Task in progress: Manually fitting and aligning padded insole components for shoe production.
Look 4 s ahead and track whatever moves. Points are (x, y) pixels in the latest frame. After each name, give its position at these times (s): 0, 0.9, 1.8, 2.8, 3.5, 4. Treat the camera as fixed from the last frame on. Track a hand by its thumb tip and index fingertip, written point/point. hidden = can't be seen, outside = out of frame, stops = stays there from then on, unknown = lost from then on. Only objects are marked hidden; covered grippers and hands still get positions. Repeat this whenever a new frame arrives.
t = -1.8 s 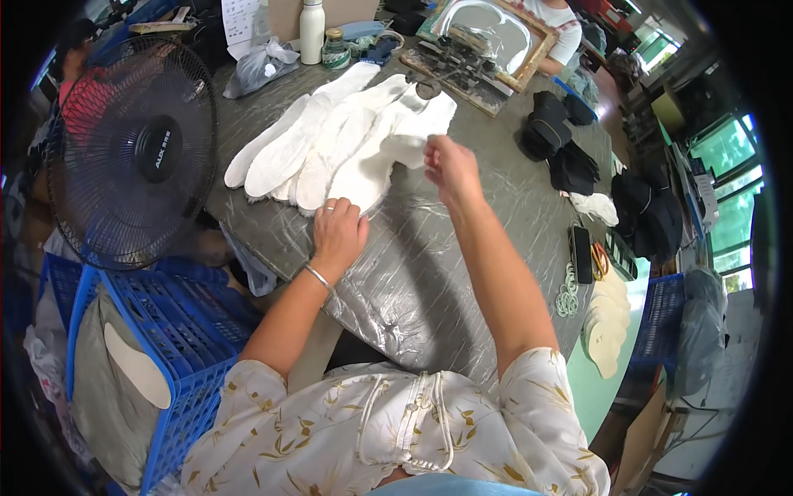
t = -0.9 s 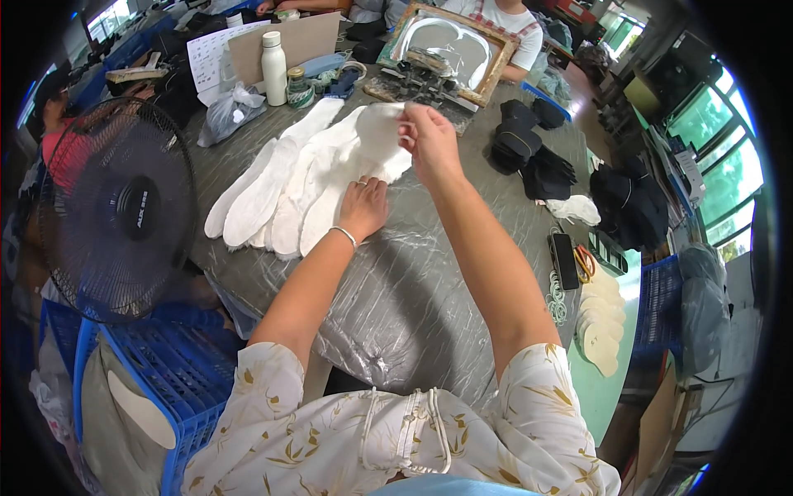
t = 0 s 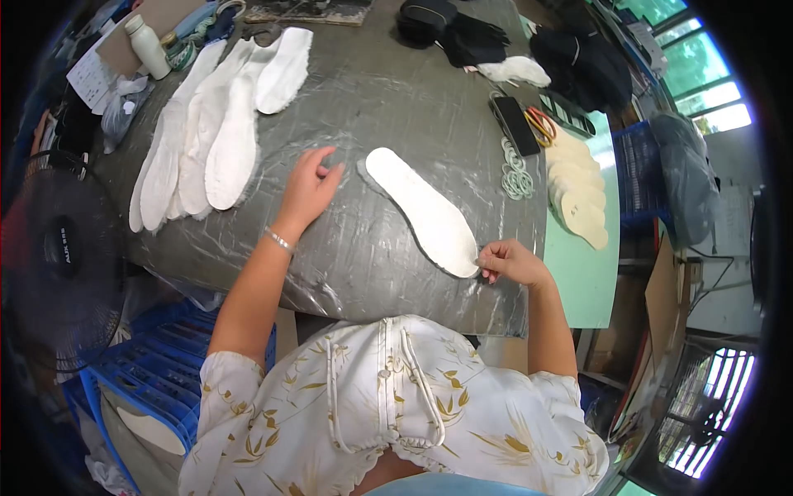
white fleece insole: (424, 212) (410, 272) (405, 268) (401, 260) (407, 256) (429, 257)
left hand: (341, 169)/(333, 152) (303, 264)/(308, 256) (322, 289)/(319, 279) (321, 289)/(316, 260) (319, 283)/(309, 248) (257, 311)/(241, 294)
right hand: (479, 262)/(482, 270) (484, 273)/(489, 276) (517, 252)/(510, 253) (483, 268)/(475, 273) (490, 270)/(482, 272) (509, 273)/(506, 261)

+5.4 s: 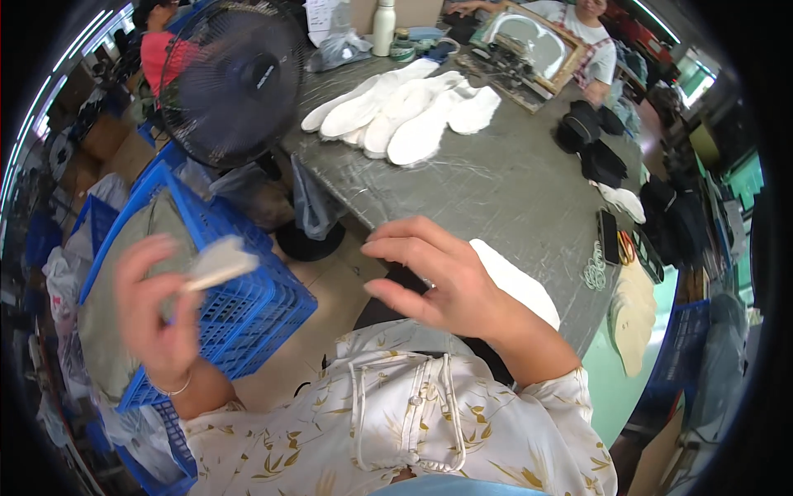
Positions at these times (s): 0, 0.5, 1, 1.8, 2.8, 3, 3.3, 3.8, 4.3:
beige foam insole: (218, 265) (539, 221) (571, 250) (536, 294) (534, 297) (533, 298) (532, 292) (531, 283) (520, 280)
left hand: (195, 288)/(182, 279) (462, 211)/(452, 148) (477, 213)/(485, 208) (443, 240)/(441, 214) (436, 230)/(435, 221) (436, 232)/(434, 223) (432, 233)/(432, 224) (456, 245)/(457, 230) (472, 241)/(469, 229)
right hand: (381, 284)/(374, 255) (574, 226)/(589, 192) (629, 297)/(626, 290) (542, 343)/(540, 342) (541, 341)/(534, 343) (541, 341)/(534, 343) (537, 340)/(532, 341) (544, 343)/(539, 346) (567, 334)/(565, 336)

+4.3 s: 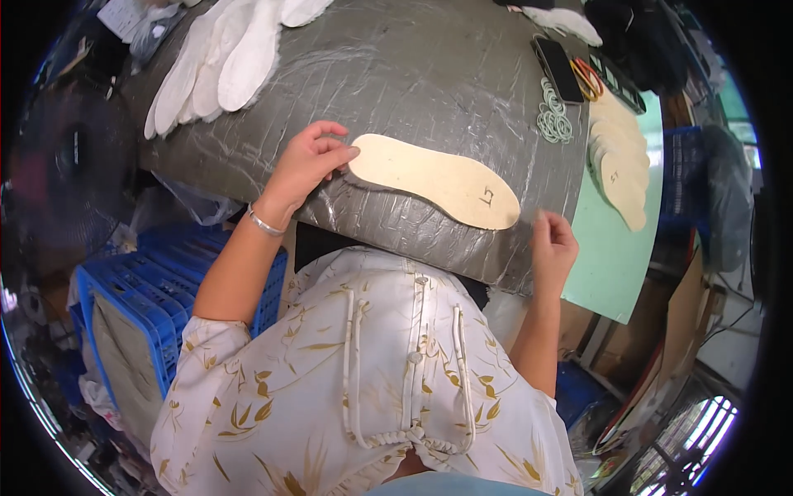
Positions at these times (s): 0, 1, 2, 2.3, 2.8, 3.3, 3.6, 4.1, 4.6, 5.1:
white fleece insole: (403, 193) (403, 193) (444, 170) (416, 171) (422, 177) (429, 173) (432, 159) (440, 169) (434, 155) (414, 131)
beige foam insole: (435, 177) (416, 180) (457, 164) (423, 157) (420, 161) (419, 163) (428, 153) (436, 168) (429, 157) (422, 149)
left hand: (354, 152)/(348, 135) (346, 168)/(346, 148) (374, 174)/(379, 164) (373, 174)/(381, 153) (381, 184)/(383, 164) (382, 185)/(383, 171) (380, 155)/(383, 145) (378, 147)/(380, 141) (383, 160)/(384, 150) (381, 134)/(389, 112)
right hand: (536, 216)/(536, 217) (387, 197)/(375, 136) (449, 171)/(475, 95) (404, 189)/(417, 111) (408, 192)/(415, 117) (404, 193)/(414, 118) (410, 181)/(424, 107) (428, 183)/(445, 102) (402, 178)/(416, 117) (392, 153)/(406, 93)

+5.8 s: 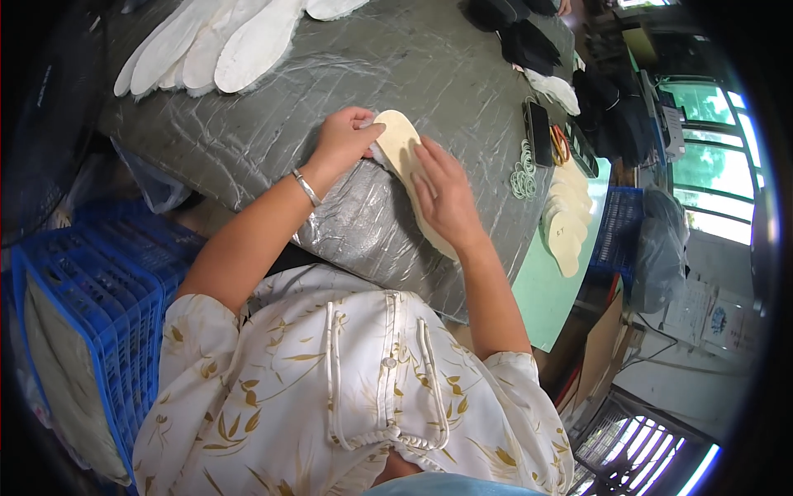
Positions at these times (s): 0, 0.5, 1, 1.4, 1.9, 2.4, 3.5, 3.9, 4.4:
white fleece insole: (380, 154) (398, 149) (421, 143) (431, 144) (420, 181) (365, 223) (380, 205) (378, 210) (397, 208)
beige foam insole: (414, 176) (419, 173) (441, 185) (430, 164) (416, 153) (372, 212) (386, 189) (379, 199) (398, 199)
left hand: (383, 126)/(375, 119) (380, 130)/(372, 121) (381, 155)/(384, 118) (390, 152)/(392, 105) (450, 181)/(450, 160) (409, 234)/(421, 209) (370, 205)/(372, 196) (371, 206)/(376, 202) (370, 207)/(377, 194)
right hand: (416, 179)/(420, 147) (383, 207)/(404, 158) (437, 192)/(468, 150) (450, 194)/(457, 173) (499, 150)/(519, 115) (441, 213)/(447, 183) (429, 207)/(437, 193) (402, 212)/(409, 189) (429, 210)/(426, 201)

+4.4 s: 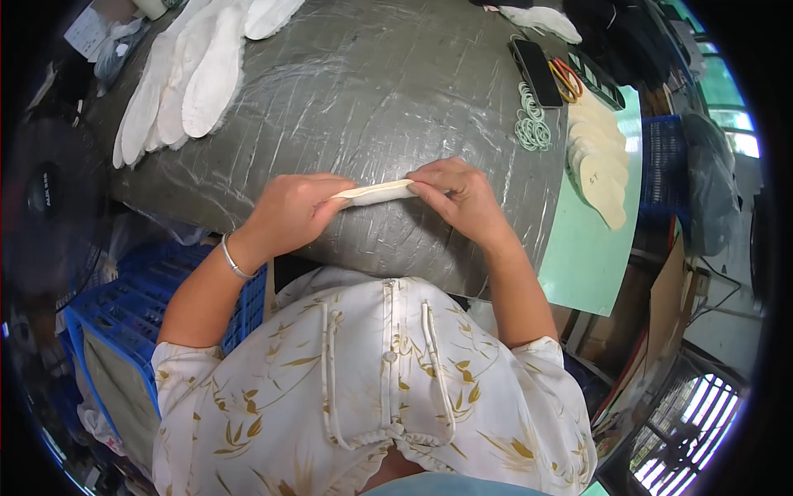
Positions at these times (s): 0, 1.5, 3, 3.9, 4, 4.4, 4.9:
white fleece insole: (377, 197) (409, 201) (418, 207) (417, 200) (415, 200) (401, 204) (372, 192)
beige foam insole: (375, 187) (411, 189) (421, 195) (418, 190) (416, 190) (402, 190) (374, 177)
left hand: (344, 204)/(351, 189) (400, 201)/(397, 189) (411, 205)/(413, 194) (364, 193)/(368, 179) (357, 190)/(363, 177) (325, 190)/(337, 178) (324, 189)/(339, 159)
right hand: (414, 190)/(411, 181) (439, 203)/(444, 195) (435, 202)/(435, 190) (478, 203)/(471, 193) (479, 202)/(473, 192) (492, 209)/(490, 190) (433, 200)/(421, 179)

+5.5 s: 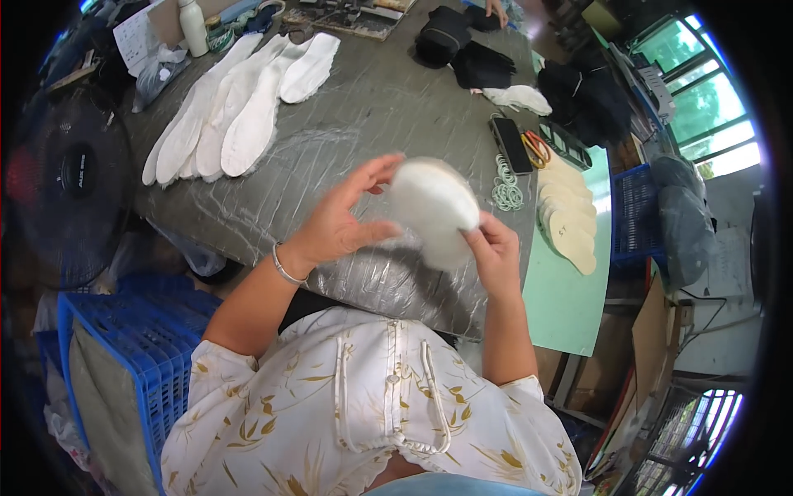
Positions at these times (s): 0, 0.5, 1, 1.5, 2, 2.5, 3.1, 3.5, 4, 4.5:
white fleece insole: (436, 217) (425, 228) (412, 243) (409, 243) (408, 252) (521, 271) hidden hidden hidden hidden
beige foam insole: (440, 169) (438, 213) (425, 232) (416, 233) (426, 245) (531, 263) (576, 257) (573, 252) (553, 226) (553, 226)
left hand: (397, 233)/(398, 168) (398, 217)/(410, 208) (396, 235)/(407, 229) (377, 240)/(377, 233) (395, 244)/(397, 238) (479, 257)/(483, 234) (340, 256)/(334, 229) (355, 263)/(348, 236) (210, 208)/(202, 201) (211, 184)/(211, 182)
right hand: (466, 228)/(459, 212) (492, 233)/(504, 198) (453, 242)/(452, 229) (464, 252)/(466, 234) (431, 254)/(435, 242) (556, 278)/(556, 266) (555, 265)/(565, 252) (561, 270)/(572, 260) (391, 172)/(389, 163) (233, 176)/(231, 167)

